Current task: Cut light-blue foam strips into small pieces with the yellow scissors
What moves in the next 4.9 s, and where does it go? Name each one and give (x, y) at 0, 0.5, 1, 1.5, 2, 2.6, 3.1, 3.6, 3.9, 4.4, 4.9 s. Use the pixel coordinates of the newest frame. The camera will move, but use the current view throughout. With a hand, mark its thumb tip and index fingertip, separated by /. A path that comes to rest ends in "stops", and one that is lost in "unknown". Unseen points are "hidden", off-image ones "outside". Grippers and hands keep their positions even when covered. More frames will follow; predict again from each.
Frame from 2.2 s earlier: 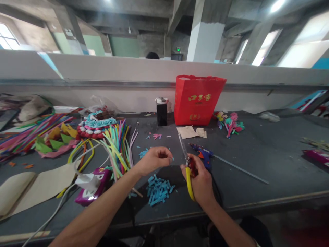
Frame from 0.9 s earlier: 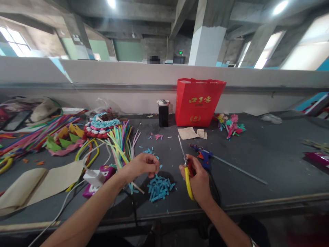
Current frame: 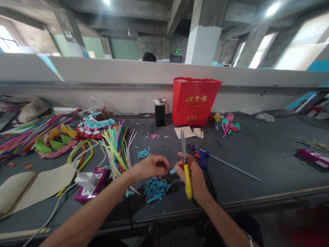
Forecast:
yellow-handled scissors: (186, 165) (185, 166) (184, 167) (176, 169) (172, 173) (173, 173) (174, 173) (178, 167) (172, 173) stops
small light-blue foam strip: (173, 171) (173, 171) (173, 168) (158, 149) (156, 147) (156, 148) (156, 148) (161, 153) (155, 147) stops
left hand: (167, 174)/(170, 172) (170, 173)/(170, 172) (170, 171)/(169, 172) (160, 152)/(158, 152) (159, 152)/(156, 151) (159, 151)/(156, 151) (158, 151)/(156, 151) (163, 156)/(162, 156) (157, 151)/(155, 152) stops
right hand: (175, 166)/(179, 156) (175, 166)/(179, 157) (175, 167)/(180, 157) (170, 167)/(176, 158) (168, 173)/(171, 165) (170, 173)/(170, 166) (171, 172)/(172, 166) (172, 166)/(175, 160) (168, 173)/(171, 165) (169, 173)/(169, 167) (168, 173)/(169, 167)

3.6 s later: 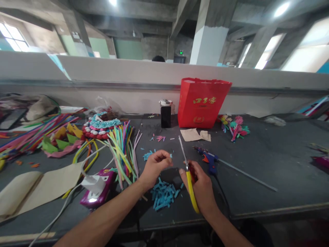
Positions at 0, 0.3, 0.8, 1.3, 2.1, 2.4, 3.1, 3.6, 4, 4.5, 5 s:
yellow-handled scissors: (188, 172) (181, 178) (180, 178) (180, 179) (180, 178) (179, 179) (180, 179) (179, 178) (187, 175) (190, 167) (194, 165)
small light-blue foam strip: (171, 156) (165, 150) (165, 151) (164, 152) (164, 152) (164, 151) (165, 151) (165, 151) (170, 156) (174, 162) (179, 169)
left hand: (173, 160)/(171, 160) (167, 154)/(164, 155) (168, 156)/(165, 155) (168, 155)/(165, 155) (168, 155)/(165, 155) (168, 155)/(165, 155) (168, 155)/(165, 155) (168, 155)/(165, 154) (172, 160)/(170, 160) (175, 173)/(178, 175) (177, 165)/(178, 168)
right hand: (181, 171)/(184, 164) (177, 178)/(179, 169) (178, 178)/(178, 171) (177, 178)/(177, 171) (177, 178)/(177, 172) (177, 177)/(176, 172) (177, 178)/(176, 173) (177, 177)/(176, 174) (178, 173)/(180, 169) (178, 168)/(184, 160) (182, 167)/(186, 158)

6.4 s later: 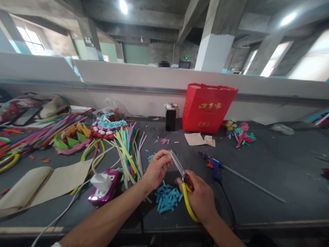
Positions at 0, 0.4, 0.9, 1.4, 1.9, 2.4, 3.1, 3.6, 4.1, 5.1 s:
yellow-handled scissors: (184, 180) (184, 180) (186, 181) (198, 177) (203, 176) (203, 175) (207, 174) (205, 176) (198, 176) (184, 178)
small light-blue foam strip: hidden hidden hidden hidden hidden hidden hidden (191, 183) (184, 166) (170, 151)
left hand: (173, 156)/(170, 157) (172, 156)/(170, 156) (172, 156)/(170, 156) (164, 158)/(166, 158) (163, 161)/(166, 160) (170, 159)/(172, 161) (185, 180)/(190, 183) (187, 185)/(188, 185) (184, 169)/(182, 169) (172, 154)/(170, 156)
right hand: (180, 180)/(182, 174) (180, 179)/(182, 173) (181, 178)/(184, 173) (193, 174)/(195, 170) (198, 174)/(199, 169) (197, 174)/(199, 170) (201, 173)/(202, 169) (200, 174)/(201, 169) (189, 173)/(189, 168) (182, 177)/(184, 171)

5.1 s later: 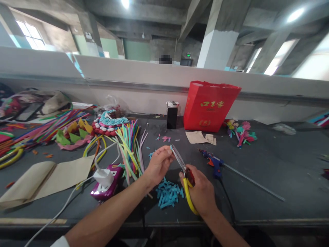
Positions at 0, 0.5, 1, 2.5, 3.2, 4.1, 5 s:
yellow-handled scissors: (185, 175) (185, 176) (184, 177) (197, 174) (198, 175) (186, 176) (183, 176)
small light-blue foam strip: (171, 148) (171, 148) (171, 148) hidden (185, 170) (172, 146) (171, 147)
left hand: (173, 151)/(171, 153) (174, 152)/(171, 153) (173, 151)/(171, 153) (184, 169)/(186, 172) (186, 167)/(186, 170) (172, 149)/(171, 153) (173, 151)/(171, 153)
right hand: (183, 174)/(185, 168) (181, 175)/(183, 170) (181, 175)/(182, 171) (187, 168)/(186, 172) (190, 171)/(186, 171) (182, 174)/(185, 168) (180, 175)/(183, 171)

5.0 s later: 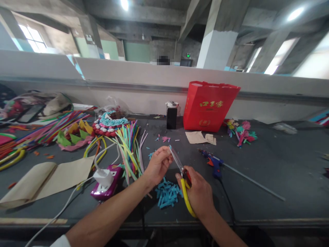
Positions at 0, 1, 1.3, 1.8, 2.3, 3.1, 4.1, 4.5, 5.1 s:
yellow-handled scissors: (182, 176) (182, 177) (184, 177) (184, 177) (204, 177) (215, 176) (200, 168) (202, 166) (199, 164)
small light-blue foam strip: (170, 147) (170, 147) (170, 148) (170, 154) (169, 149) hidden hidden hidden hidden
small light-blue foam strip: hidden hidden hidden hidden hidden hidden (193, 199) (186, 159) (190, 168)
left hand: (172, 151)/(170, 153) (171, 151)/(169, 152) (171, 151)/(169, 153) (172, 157)/(171, 156) (166, 153)/(167, 154) (176, 170)/(179, 171) (188, 200)/(191, 203) (187, 161)/(184, 161) (192, 172)/(189, 172)
right hand: (179, 175)/(182, 171) (178, 175)/(180, 175) (179, 175)/(183, 173) (179, 176)/(181, 175) (196, 174)/(195, 174) (207, 173)/(203, 171) (196, 171)/(193, 168) (199, 168)/(198, 162) (192, 165)/(195, 156)

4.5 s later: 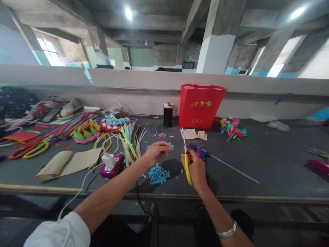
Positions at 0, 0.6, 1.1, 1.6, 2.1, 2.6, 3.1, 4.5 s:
yellow-handled scissors: (186, 154) (184, 152) (184, 153) (187, 151) (181, 153) (174, 159) (175, 159) hidden
small light-blue foam strip: (172, 148) (176, 155) (177, 158) (177, 153) (170, 142) (163, 136) (164, 136) (173, 148)
left hand: (172, 149)/(171, 149) (177, 157)/(175, 158) (175, 164)/(174, 163) (177, 155)/(177, 155) (171, 146)/(170, 147) (164, 138)/(163, 139) (166, 139)/(164, 140) (170, 150)/(171, 152)
right hand: (183, 155)/(184, 151) (177, 153)/(181, 146) (179, 153)/(182, 148) (178, 150)/(183, 146) (175, 151)/(180, 148) (171, 159)/(174, 154) (173, 159)/(174, 157) unknown

